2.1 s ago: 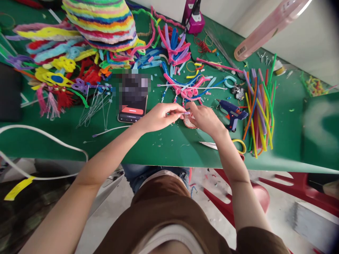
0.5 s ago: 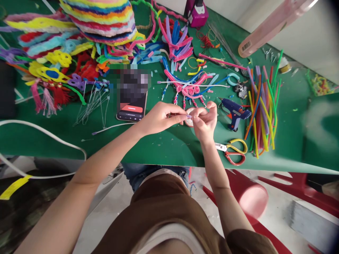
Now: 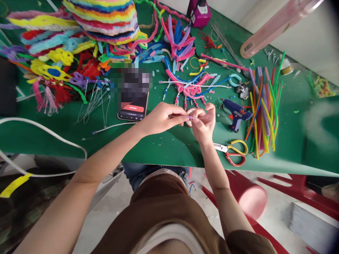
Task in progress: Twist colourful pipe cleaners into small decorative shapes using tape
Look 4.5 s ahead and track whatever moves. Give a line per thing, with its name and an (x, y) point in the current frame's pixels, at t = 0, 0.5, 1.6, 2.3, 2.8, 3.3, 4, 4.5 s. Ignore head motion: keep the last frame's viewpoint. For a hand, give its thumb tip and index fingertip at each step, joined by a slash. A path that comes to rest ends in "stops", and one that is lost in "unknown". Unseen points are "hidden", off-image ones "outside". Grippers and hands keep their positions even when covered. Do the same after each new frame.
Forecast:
left hand: (191, 119)/(188, 124) (189, 118)/(185, 124) (185, 118)/(182, 119) (186, 118)/(187, 116) (185, 117)/(187, 116) (192, 118)/(188, 122) (193, 116)/(186, 122) (192, 114)/(185, 122)
right hand: (193, 119)/(204, 111) (191, 120)/(209, 121) (194, 119)/(209, 108) (202, 113)/(196, 110) (198, 113)/(193, 109) (199, 113)/(200, 109) (195, 115)/(203, 111) (194, 113)/(205, 112)

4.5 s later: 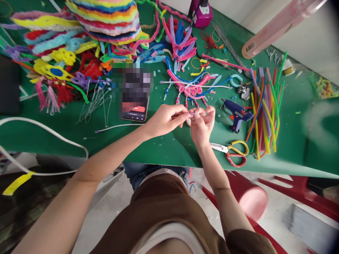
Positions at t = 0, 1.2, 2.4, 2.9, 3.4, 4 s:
thin white beaded stem: (129, 125) (128, 125) (190, 111) (210, 100) (201, 86) (200, 85)
left hand: (193, 115)/(186, 122) (190, 122)/(186, 127) (190, 118)/(188, 121) (176, 100)/(171, 103) (164, 78)/(166, 78) (165, 84)/(164, 81)
right hand: (195, 114)/(205, 112) (187, 124)/(202, 116) (211, 108)/(223, 104) (252, 102)/(268, 96) (238, 93)/(245, 89) (233, 92)/(232, 88)

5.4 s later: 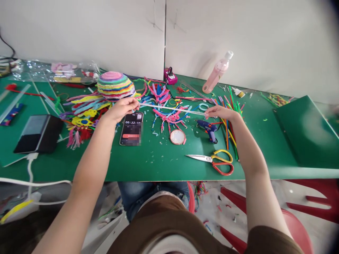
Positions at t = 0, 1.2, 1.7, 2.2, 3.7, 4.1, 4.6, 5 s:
bundle of colourful pipe cleaners: (231, 121) (231, 121) (238, 125) hidden (233, 129) (226, 126) stops
pink pipe cleaner: hidden hidden hidden hidden hidden hidden (228, 121) (222, 114)
left hand: (138, 105)/(137, 107) (151, 110)/(152, 106) (156, 116)/(157, 114) (159, 119)/(160, 119) (165, 127)/(166, 128) (156, 128)/(158, 128) (155, 132)/(157, 132) (160, 127)/(164, 125)
right hand: (206, 116)/(205, 118) (224, 132)/(241, 119) (233, 128)/(234, 125) unknown

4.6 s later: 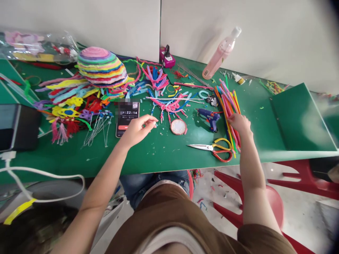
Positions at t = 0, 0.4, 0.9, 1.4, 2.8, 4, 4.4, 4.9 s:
pink pipe cleaner: (229, 109) (228, 102) (192, 121) (203, 114) (192, 135) (170, 107) (169, 108) (170, 106)
left hand: (156, 123)/(158, 123) (161, 116)/(166, 114) (172, 132)/(175, 133) (171, 126)/(169, 130) (176, 139)/(178, 140) (170, 126)/(172, 125) (173, 127)/(168, 135) (172, 123)/(168, 131)
right hand: (228, 120)/(229, 120) (236, 110)/(233, 109) (196, 122)/(192, 123) (180, 118)/(176, 115) (197, 129)/(198, 133) (178, 109)/(178, 105) (173, 114)/(174, 114) (169, 118)/(167, 121)

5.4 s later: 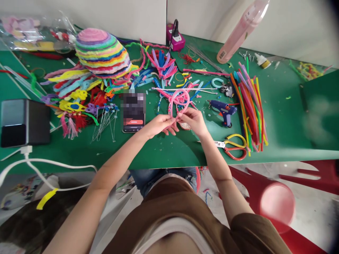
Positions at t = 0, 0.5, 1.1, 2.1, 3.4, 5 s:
pink pipe cleaner: (179, 97) (178, 98) (196, 106) (196, 108) (182, 107) (176, 111)
left hand: (179, 118)/(176, 126) (181, 126)/(177, 131) (177, 121)/(175, 121) (175, 116)/(176, 114) (162, 106)/(159, 113) (172, 116)/(180, 112)
right hand: (178, 114)/(179, 116) (182, 111)/(181, 113) (178, 114)/(182, 116) (179, 110)/(184, 113) (206, 104)/(203, 111) (177, 108)/(185, 114)

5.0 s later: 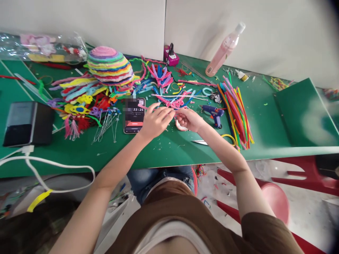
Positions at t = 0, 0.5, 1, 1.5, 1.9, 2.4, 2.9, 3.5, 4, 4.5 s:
pink pipe cleaner: (174, 112) (162, 118) (164, 113) (175, 118) (173, 139) (173, 130) (172, 134) (177, 132) (180, 132) (147, 127)
left hand: (170, 117)/(177, 113) (170, 123)/(177, 125) (170, 125)/(177, 125) (172, 121)/(177, 121) (184, 124)/(181, 130) (178, 119)/(178, 121) (172, 122)/(176, 122) (174, 122)/(177, 122) (173, 119)/(177, 119) (171, 115)/(172, 114)
right hand: (174, 110)/(182, 115) (173, 119)/(181, 120) (175, 121)/(184, 122) (177, 116)/(184, 121) (177, 118)/(189, 125) (179, 115)/(180, 117) (177, 115)/(179, 119) (177, 114)/(178, 120) (176, 110)/(177, 117) (178, 120)/(178, 117)

